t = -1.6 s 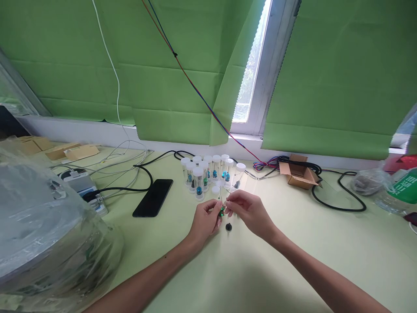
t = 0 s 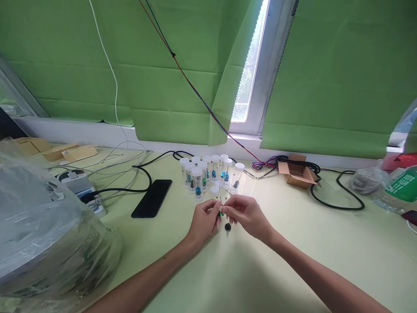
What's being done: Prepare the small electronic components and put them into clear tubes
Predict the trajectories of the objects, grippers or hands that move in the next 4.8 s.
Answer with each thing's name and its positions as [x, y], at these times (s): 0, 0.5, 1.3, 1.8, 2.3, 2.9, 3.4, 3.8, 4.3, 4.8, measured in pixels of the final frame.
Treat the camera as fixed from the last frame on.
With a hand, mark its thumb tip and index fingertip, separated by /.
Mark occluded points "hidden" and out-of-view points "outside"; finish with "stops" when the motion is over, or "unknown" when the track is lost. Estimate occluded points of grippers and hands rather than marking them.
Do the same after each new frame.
small green component with thin wire: [220, 214] [222, 211] [224, 205] [225, 206] [222, 204] stops
left hand: [224, 200]/[224, 212] [223, 202]/[224, 210] [229, 209]/[229, 207] [231, 208]/[231, 212] [228, 204]/[228, 208] [228, 206]/[229, 208] [229, 205]/[230, 211] [226, 202]/[226, 207] [230, 207]/[230, 214] [228, 204]/[228, 210]
right hand: [223, 209]/[226, 214] [228, 199]/[229, 211] [243, 197]/[237, 208] [242, 200]/[238, 208] [239, 203]/[238, 206] [238, 205]/[239, 216] [238, 208]/[235, 212] [236, 211]/[232, 206] [239, 205]/[238, 214] [238, 209]/[236, 202]

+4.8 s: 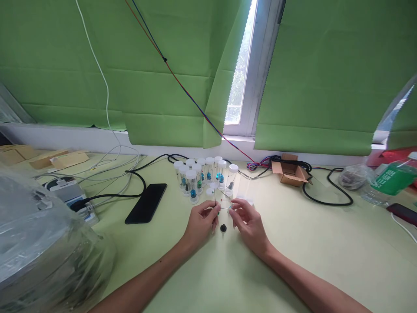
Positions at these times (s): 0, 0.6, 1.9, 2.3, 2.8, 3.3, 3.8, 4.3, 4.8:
right hand: [232, 211]/[230, 204] [233, 211]/[231, 217] [229, 218]/[227, 219] [231, 217]/[229, 227] [234, 210]/[232, 214] [231, 214]/[231, 213] [233, 213]/[231, 222] [232, 213]/[230, 216] [230, 216]/[227, 209]

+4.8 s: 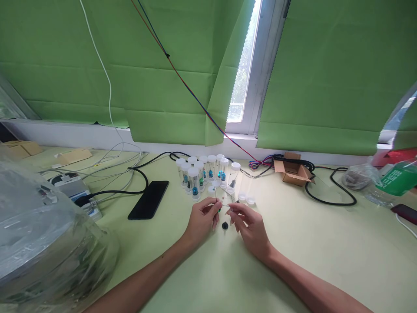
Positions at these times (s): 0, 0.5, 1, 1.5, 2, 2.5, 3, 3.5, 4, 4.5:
right hand: [232, 213]/[229, 207] [234, 209]/[232, 216] [234, 208]/[233, 205] [233, 208]/[234, 210] [233, 207]/[234, 216] stops

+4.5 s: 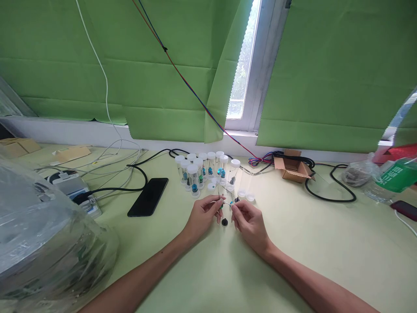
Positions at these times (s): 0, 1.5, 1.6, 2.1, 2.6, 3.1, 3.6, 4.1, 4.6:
small green component with thin wire: [221, 204] [218, 205] [218, 205] [219, 203] [215, 198] [215, 201] [214, 202] [214, 202] [218, 207]
left hand: [225, 200]/[229, 201] [225, 206]/[227, 210] [225, 206]/[227, 210] [223, 204]/[227, 201] [220, 199]/[218, 200] [222, 202]/[219, 201] [220, 201]/[215, 201] [220, 200]/[220, 198] [219, 197]/[218, 203]
right hand: [233, 207]/[233, 214] [233, 203]/[234, 215] [233, 203]/[234, 215] [233, 202]/[236, 214] [230, 207]/[233, 218] [231, 214]/[232, 219] [232, 214]/[231, 217] [233, 213]/[232, 214] [224, 223]/[225, 220]

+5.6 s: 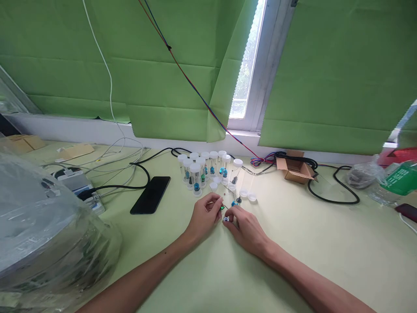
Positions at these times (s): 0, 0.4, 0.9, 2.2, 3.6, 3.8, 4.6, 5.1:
small green component with thin wire: [222, 207] [223, 207] [225, 209] [224, 205] [223, 204] [223, 204] [222, 203] [229, 202]
small black conical component: [227, 218] [228, 214] [228, 212] [229, 208] [230, 207] [229, 207] [230, 207] [234, 203]
left hand: [224, 199]/[223, 205] [224, 198]/[224, 205] [227, 201]/[229, 208] [228, 204]/[229, 207] [228, 204]/[228, 204] [228, 202]/[228, 203] [228, 203]/[228, 203] [227, 202]/[230, 197]
right hand: [228, 221]/[227, 220] [229, 217]/[226, 215] [228, 215]/[226, 215] [232, 209]/[231, 215] [235, 207]/[233, 207] [233, 209]/[232, 207] [230, 210]/[229, 212] [233, 208]/[233, 207]

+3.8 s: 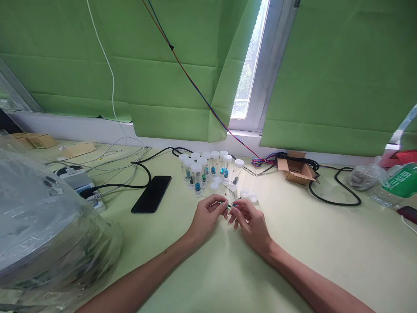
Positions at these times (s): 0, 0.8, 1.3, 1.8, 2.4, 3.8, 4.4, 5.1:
right hand: [234, 209]/[233, 207] [231, 211]/[230, 212] [234, 208]/[234, 208] [234, 209]/[234, 207] [232, 209]/[231, 214] [229, 212]/[230, 207] [232, 209]/[232, 222] [231, 210]/[230, 215]

